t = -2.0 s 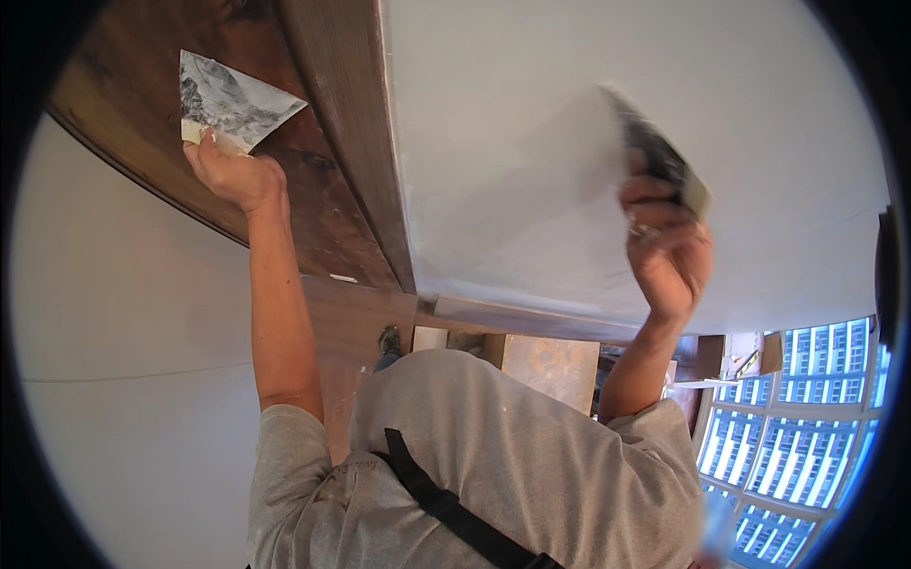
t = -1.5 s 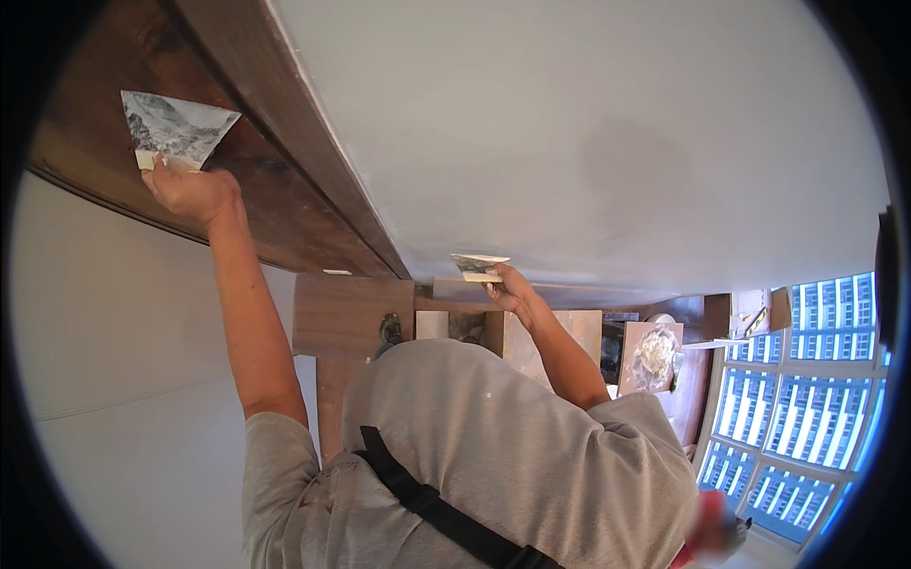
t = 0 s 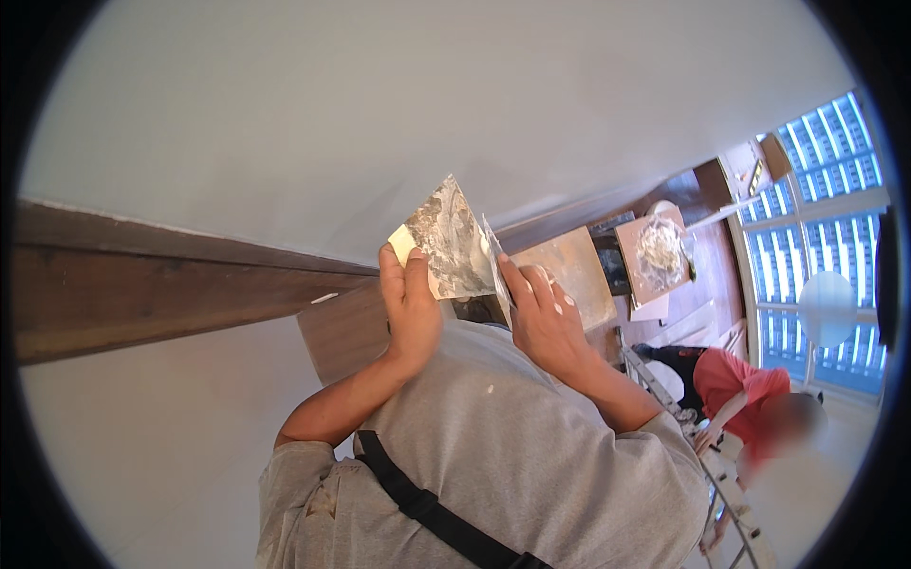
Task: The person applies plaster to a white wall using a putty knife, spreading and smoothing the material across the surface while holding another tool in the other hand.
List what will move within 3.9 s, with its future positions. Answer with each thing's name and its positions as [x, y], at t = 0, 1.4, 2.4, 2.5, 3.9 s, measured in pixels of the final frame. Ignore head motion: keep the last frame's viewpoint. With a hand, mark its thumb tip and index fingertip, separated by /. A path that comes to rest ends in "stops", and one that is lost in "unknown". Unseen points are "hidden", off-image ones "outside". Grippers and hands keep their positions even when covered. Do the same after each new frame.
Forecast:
wide plaster-stained putty scraper: [446, 245] [203, 233] [50, 324] [52, 319] hidden
small dark putty scraper: [497, 263] [561, 253] [472, 233] [473, 231] [465, 202]
left hand: [415, 253]/[418, 236] [259, 199]/[164, 227] [49, 340]/[56, 329] [51, 337]/[58, 327] [86, 292]/[82, 287]
right hand: [521, 303]/[506, 259] [571, 261]/[561, 250] [477, 232]/[477, 227] [479, 230]/[480, 225] [453, 210]/[469, 202]

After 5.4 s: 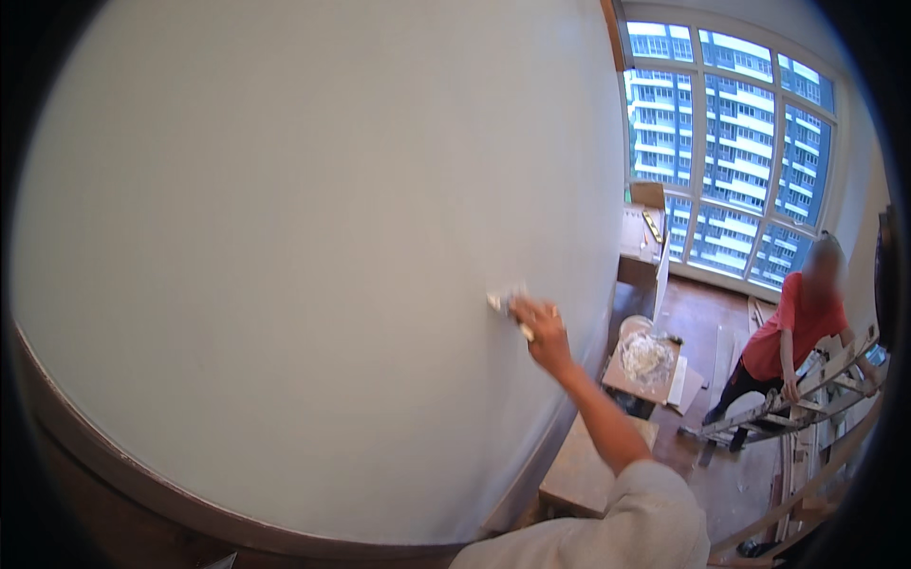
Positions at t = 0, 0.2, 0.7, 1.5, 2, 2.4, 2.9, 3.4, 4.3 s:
small dark putty scraper: [511, 309] [553, 240] [484, 88] [465, 36] [373, 66] [466, 48] [516, 89] [541, 94] [549, 87]
right hand: [531, 313]/[519, 296] [557, 250]/[556, 240] [493, 103]/[497, 91] outside/[469, 12] [388, 65]/[382, 44] [453, 57]/[465, 50] [518, 105]/[521, 97] [545, 103]/[546, 94] [562, 59]/[562, 76]

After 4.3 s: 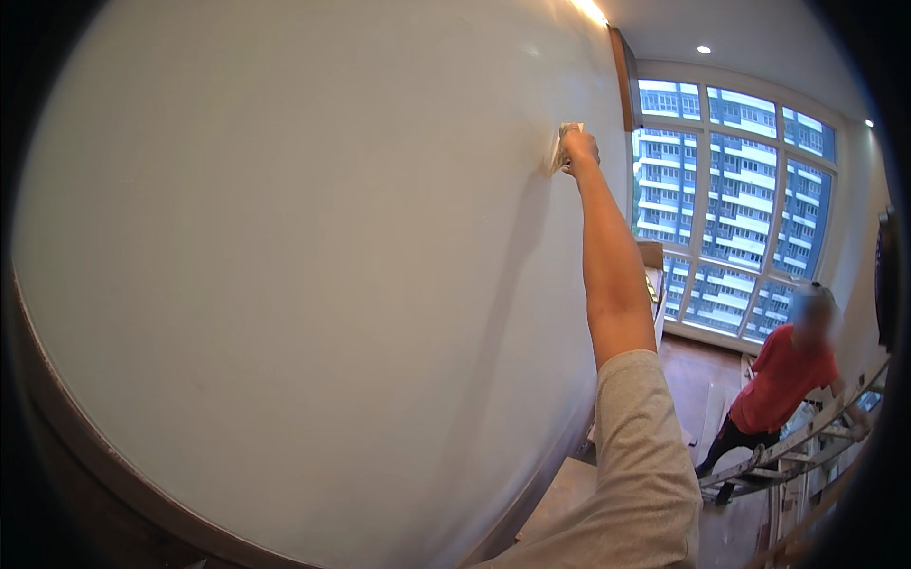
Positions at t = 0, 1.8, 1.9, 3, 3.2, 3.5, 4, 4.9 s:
small dark putty scraper: [559, 149] [235, 27] [188, 34] [378, 93] [141, 185] [139, 91] [112, 210] [459, 191]
right hand: [573, 122]/[573, 138] [225, 5]/[276, 22] [159, 33]/[213, 34] [374, 99]/[393, 102] [184, 200]/[160, 177] [148, 111]/[118, 86] [156, 214]/[107, 194] [474, 211]/[457, 192]

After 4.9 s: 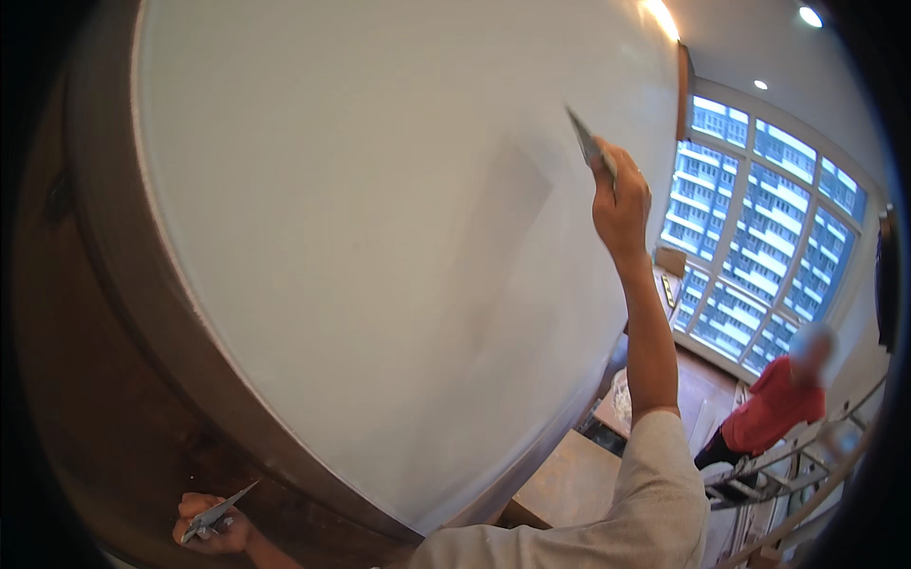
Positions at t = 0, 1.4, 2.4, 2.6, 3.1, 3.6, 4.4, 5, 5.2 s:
wide plaster-stained putty scraper: [215, 515] [235, 497] [491, 455] [505, 474] [462, 496] [478, 493] [462, 484] [469, 491] [469, 488]
small dark putty scraper: [589, 145] [556, 231] [554, 442] [542, 466] [603, 535] [585, 531] [585, 525] outside outside
left hand: [194, 529]/[187, 508] [221, 534]/[209, 503] [471, 454]/[480, 442] [481, 467]/[492, 462] [445, 492]/[454, 485] [457, 485]/[469, 477] [441, 474]/[457, 463] [452, 480]/[468, 473] [455, 478]/[471, 469]
right hand: [596, 163]/[589, 145] [567, 248]/[570, 225] [560, 450]/[554, 440] [554, 449]/[541, 447] [598, 523]/[605, 521] [593, 518]/[591, 524] [585, 520]/[591, 517] outside outside

